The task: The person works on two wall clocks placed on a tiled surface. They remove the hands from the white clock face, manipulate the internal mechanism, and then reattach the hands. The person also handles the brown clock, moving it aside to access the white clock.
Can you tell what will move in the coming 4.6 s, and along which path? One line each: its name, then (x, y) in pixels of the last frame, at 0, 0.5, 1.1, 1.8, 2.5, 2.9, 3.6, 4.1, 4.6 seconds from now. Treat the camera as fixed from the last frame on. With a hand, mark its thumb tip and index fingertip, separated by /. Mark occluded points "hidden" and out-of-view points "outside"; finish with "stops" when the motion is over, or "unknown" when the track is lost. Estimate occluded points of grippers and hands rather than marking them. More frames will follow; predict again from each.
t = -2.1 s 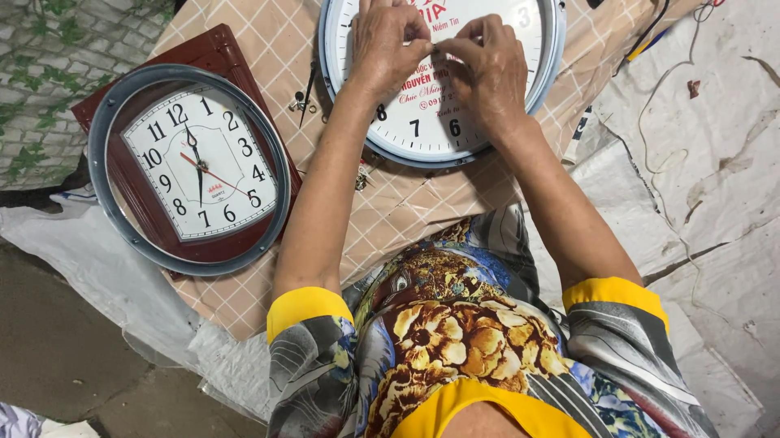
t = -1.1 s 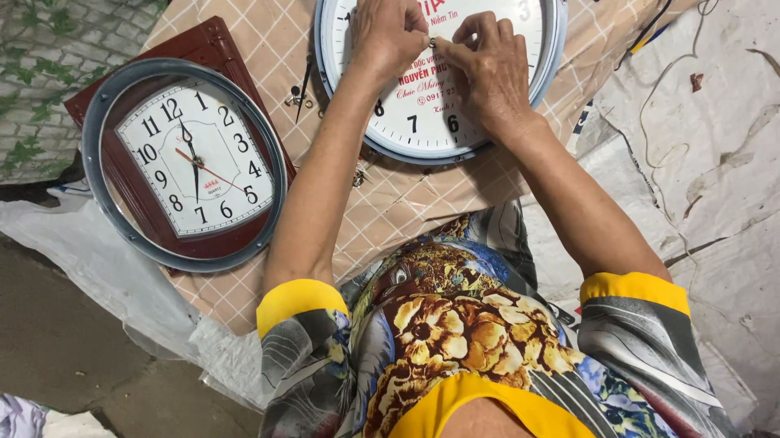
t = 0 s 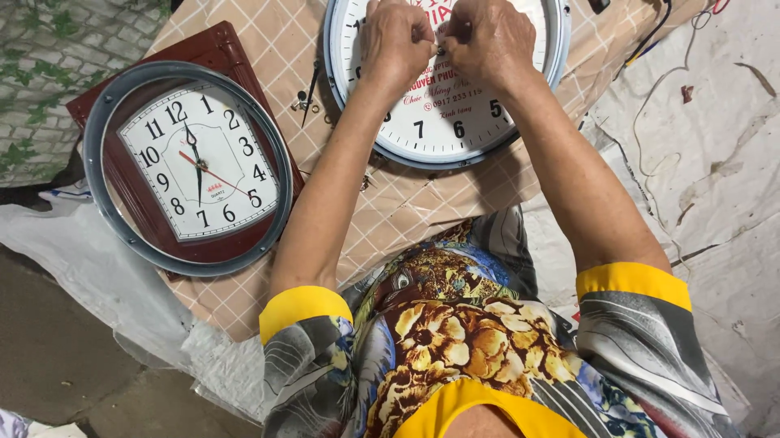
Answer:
short black clock hand: (444, 51) (446, 57) (448, 54) (438, 70) (456, 56) (447, 53) (459, 59) (463, 61) (451, 58)
left hand: (432, 46)/(426, 50) (416, 48)/(426, 57) (421, 50)/(432, 54) (421, 38)/(421, 29) (434, 44)/(433, 46) (426, 42)/(430, 48) (434, 47)/(429, 51) stops
right hand: (456, 40)/(454, 37) (458, 43)/(457, 41) (456, 42)/(454, 38) (444, 84)/(436, 71) (452, 57)/(458, 50) (452, 46)/(459, 43) (455, 39)/(459, 40) (454, 38)/(457, 37) (450, 39)/(455, 35)

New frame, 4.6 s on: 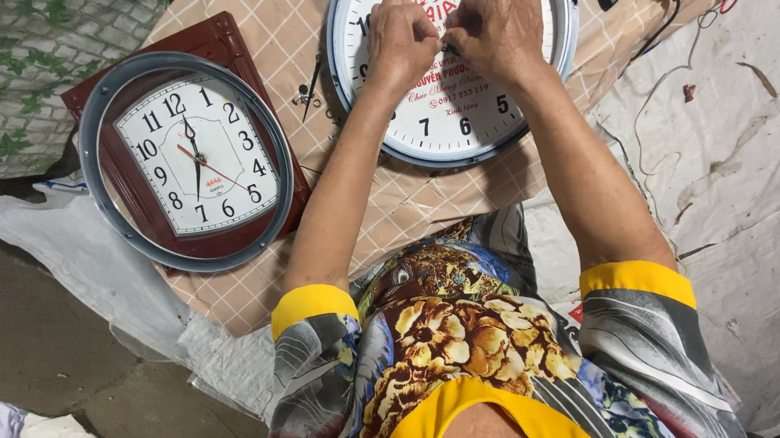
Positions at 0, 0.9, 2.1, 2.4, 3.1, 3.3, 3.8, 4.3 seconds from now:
short black clock hand: (453, 51) hidden (464, 53) (468, 57) (464, 42) (459, 37) (453, 34) (453, 30)
left hand: (434, 41)/(430, 46) (416, 39)/(424, 47) (435, 44)/(433, 45) (433, 46)/(439, 40) (433, 47)/(435, 44) (425, 58)/(439, 46) (430, 57)/(433, 39) (431, 32)/(426, 39)
right hand: (453, 32)/(459, 27) (462, 34)/(460, 34) (451, 65)/(441, 39) (457, 82)/(451, 58) (456, 74)/(452, 49) (456, 69)/(450, 44) (456, 73)/(454, 48) (454, 79)/(446, 50)

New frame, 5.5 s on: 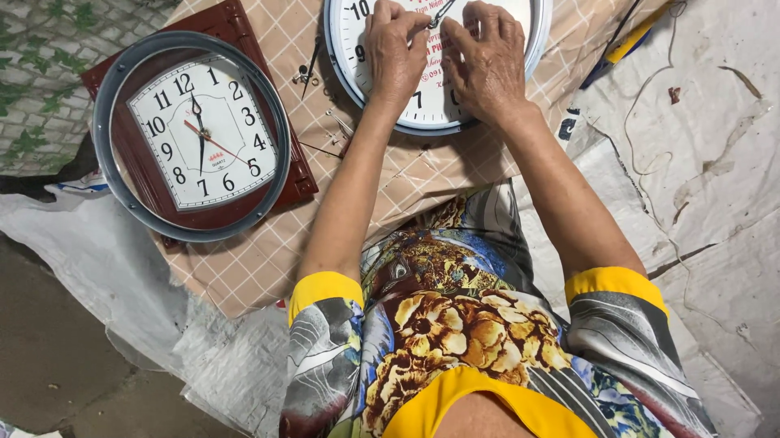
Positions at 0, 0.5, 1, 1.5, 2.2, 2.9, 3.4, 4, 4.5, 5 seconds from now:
short black clock hand: (444, 10) (443, 8) (427, 5) (425, 3) (410, 20) (406, 24) (413, 42) (415, 44) (440, 59) hidden
left hand: (424, 31)/(427, 19) (421, 33)/(428, 27) (422, 35)/(426, 28) (382, 52)/(373, 7) (352, 74)/(324, 32) (368, 84)/(331, 62) (367, 84)/(332, 61) (366, 85)/(331, 59) (370, 84)/(335, 59) (370, 79)/(330, 54)
right hand: (450, 60)/(445, 22) (445, 58)/(440, 20) (448, 51)/(441, 18) (428, 19)/(442, 18) (443, 26)/(436, 34) (441, 18)/(447, 31) (446, 25)/(435, 27) (434, 22)/(444, 35) (455, 14)/(458, 32) (449, 32)/(443, 23)

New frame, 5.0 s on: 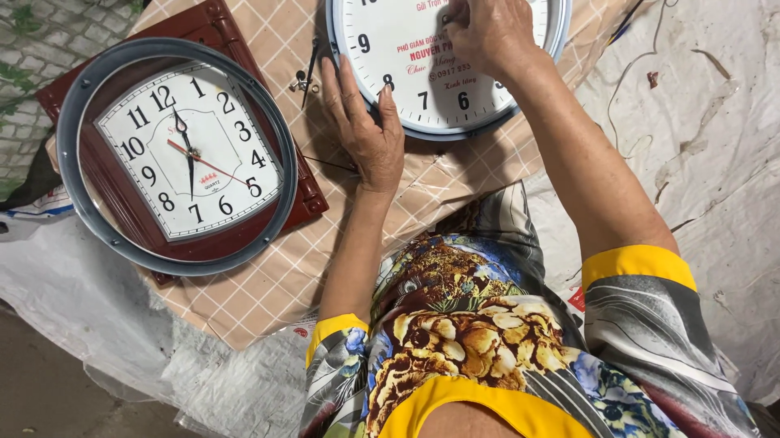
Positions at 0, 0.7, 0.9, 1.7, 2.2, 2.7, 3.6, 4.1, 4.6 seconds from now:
left hand: (385, 86)/(342, 60) (436, 14)/(435, 19) (433, 16)/(440, 23) (415, 27)/(427, 21) (413, 28)/(424, 22) (410, 27)/(423, 21) (406, 34)/(424, 22) (428, 19)/(428, 15) (418, 25)/(428, 19)
right hand: (461, 29)/(453, 19) (460, 26)/(448, 19) (459, 17)/(446, 16) (458, 16)/(444, 22) (462, 11)/(460, 19) (462, 18)/(447, 25) (464, 26)/(455, 27) (470, 25)/(457, 18) (462, 17)/(452, 19)

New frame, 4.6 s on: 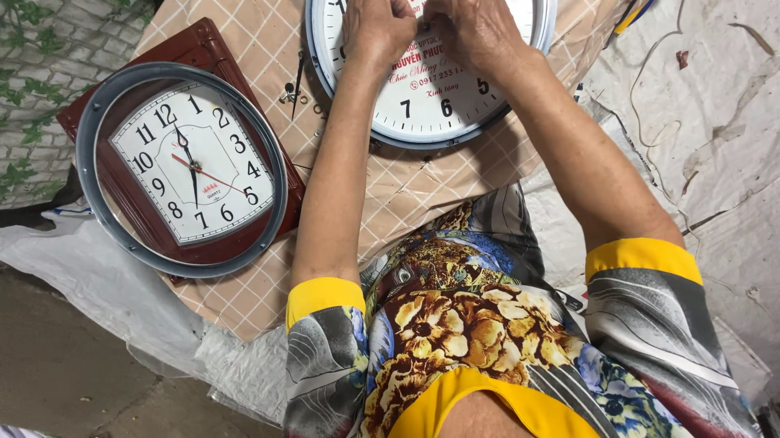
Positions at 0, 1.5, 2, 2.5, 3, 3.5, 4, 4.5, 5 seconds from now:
left hand: (401, 29)/(409, 24) (399, 22)/(401, 19) (396, 18)/(400, 17) (392, 30)/(402, 21) (400, 25)/(402, 17) (407, 23)/(400, 19) (412, 22)/(404, 24) (403, 30)/(401, 22) (393, 11)/(393, 14)

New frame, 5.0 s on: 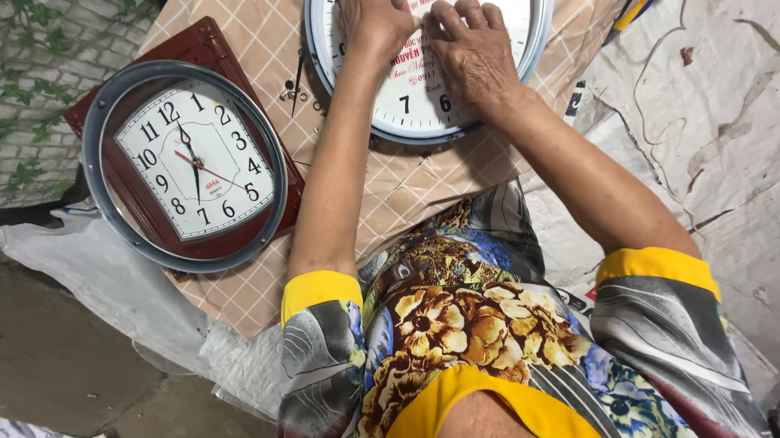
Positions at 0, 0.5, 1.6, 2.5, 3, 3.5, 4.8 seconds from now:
short black clock hand: hidden hidden (450, 22) (430, 26) (431, 24) (432, 27) (437, 20)
left hand: (394, 10)/(394, 13) (397, 11)/(389, 3) (409, 27)/(403, 38) (418, 26)/(406, 34) (417, 24)/(405, 35) (415, 31)/(406, 34) (411, 65)/(406, 24)
right hand: (436, 54)/(429, 28) (441, 62)/(431, 32) (479, 119)/(475, 98) (428, 12)/(433, 12) (430, 13)/(435, 11) unknown

